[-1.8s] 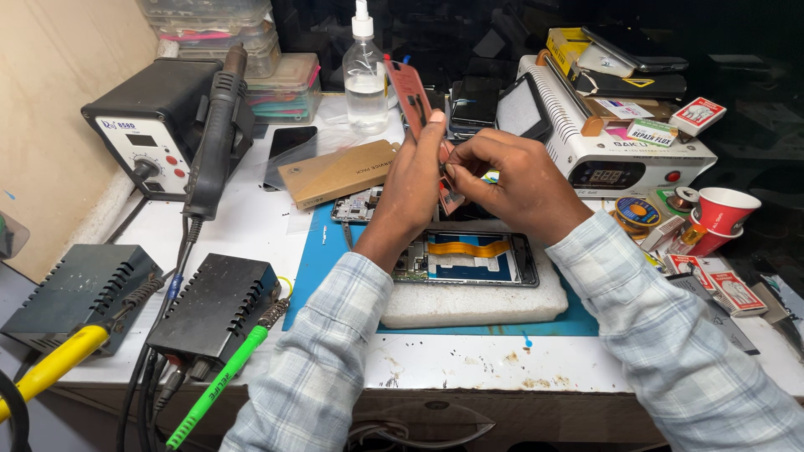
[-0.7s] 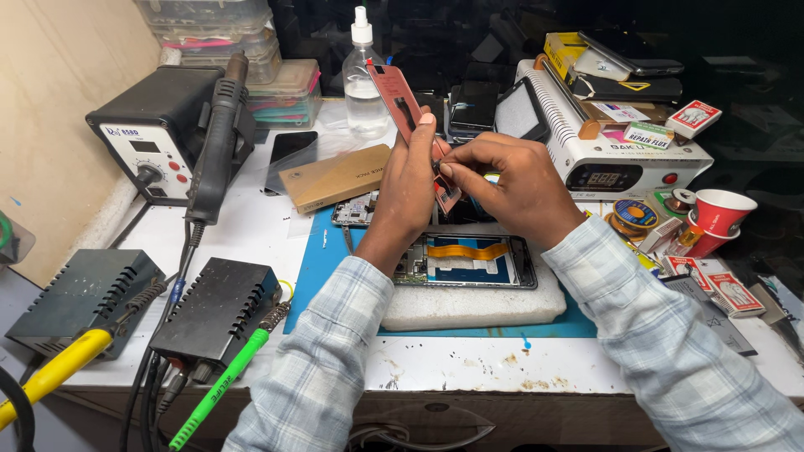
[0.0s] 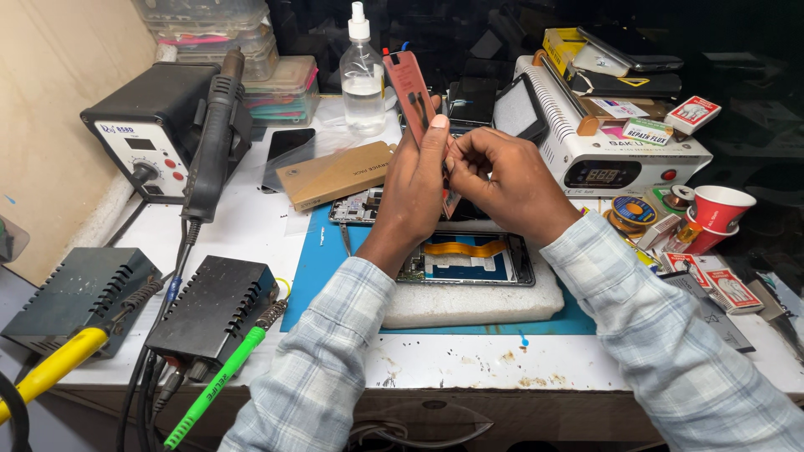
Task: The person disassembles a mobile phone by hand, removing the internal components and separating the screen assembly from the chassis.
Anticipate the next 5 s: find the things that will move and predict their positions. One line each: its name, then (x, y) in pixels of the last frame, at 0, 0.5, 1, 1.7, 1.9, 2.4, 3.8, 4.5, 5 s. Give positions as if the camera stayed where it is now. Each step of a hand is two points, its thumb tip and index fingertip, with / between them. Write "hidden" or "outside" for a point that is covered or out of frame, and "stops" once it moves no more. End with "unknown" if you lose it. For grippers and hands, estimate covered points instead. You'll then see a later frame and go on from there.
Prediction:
right hand: (445, 169)/(452, 166) (449, 167)/(447, 155) (446, 172)/(456, 161) (446, 166)/(446, 153) (445, 170)/(456, 158) (451, 165)/(456, 167) (446, 154)/(446, 157) (451, 152)/(450, 157) (454, 151)/(453, 157)

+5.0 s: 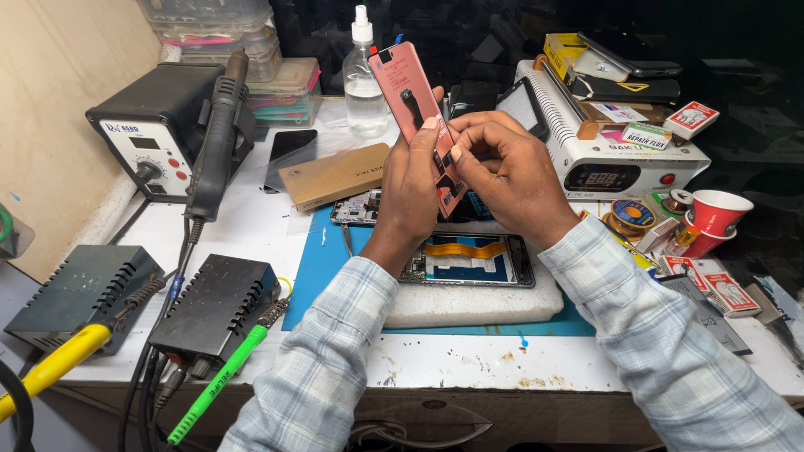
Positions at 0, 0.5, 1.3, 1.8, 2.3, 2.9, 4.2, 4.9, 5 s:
phone screen panel with pink copper backing: (420, 129) (420, 129) (419, 129) (419, 130) (398, 126) (383, 130) (428, 134) (443, 150) (443, 151)
left hand: (426, 125)/(440, 99) (425, 124)/(438, 96) (425, 126)/(439, 95) (424, 125)/(441, 99) (399, 117)/(414, 89) (381, 116)/(394, 102) (396, 104)/(458, 107) (453, 131)/(467, 160) (459, 144)/(468, 157)
right hand: (457, 153)/(455, 159) (459, 151)/(457, 156) (459, 150)/(458, 152) (463, 146)/(462, 148) (481, 141)/(480, 141) (518, 185)/(520, 180) (516, 138)/(515, 140) (499, 138)/(475, 157) (498, 139)/(477, 162)

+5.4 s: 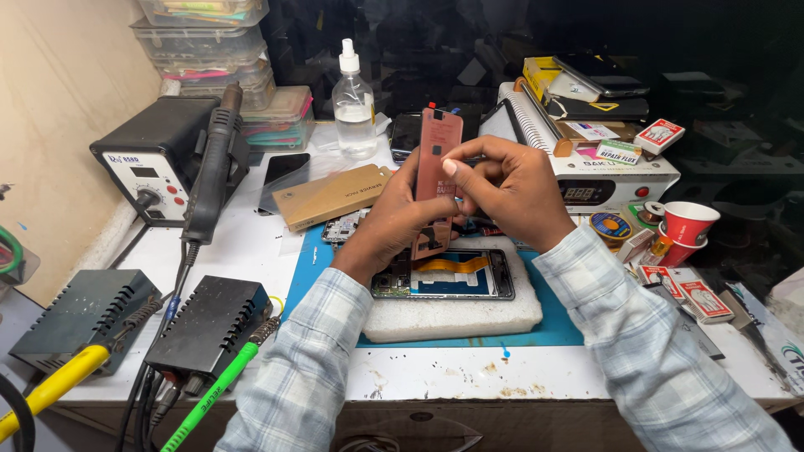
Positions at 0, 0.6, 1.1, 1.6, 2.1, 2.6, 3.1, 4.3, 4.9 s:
left hand: (458, 205)/(451, 153) (461, 212)/(433, 121) (466, 217)/(436, 120) stops

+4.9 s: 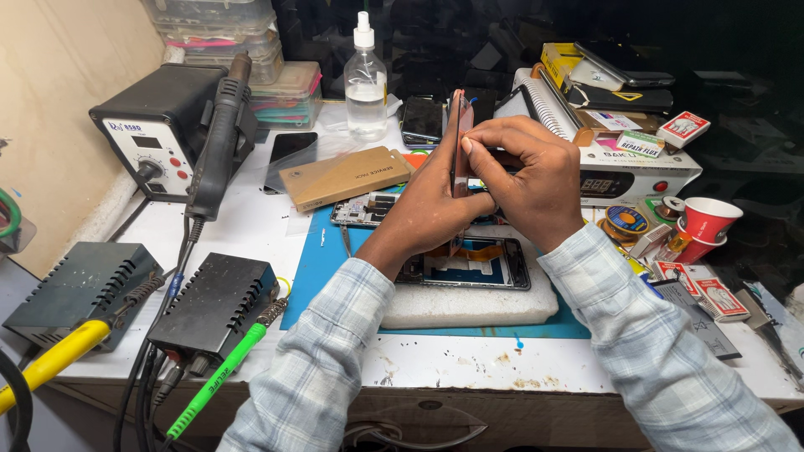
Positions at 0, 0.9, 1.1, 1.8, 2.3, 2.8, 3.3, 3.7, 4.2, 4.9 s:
left hand: (489, 202)/(456, 94) (490, 202)/(455, 94) (491, 202)/(456, 92) (489, 202)/(454, 90) (490, 197)/(454, 89) (490, 197)/(449, 83) (491, 191)/(449, 79) (489, 193)/(456, 74) (487, 197)/(458, 79) (490, 188)/(452, 76)

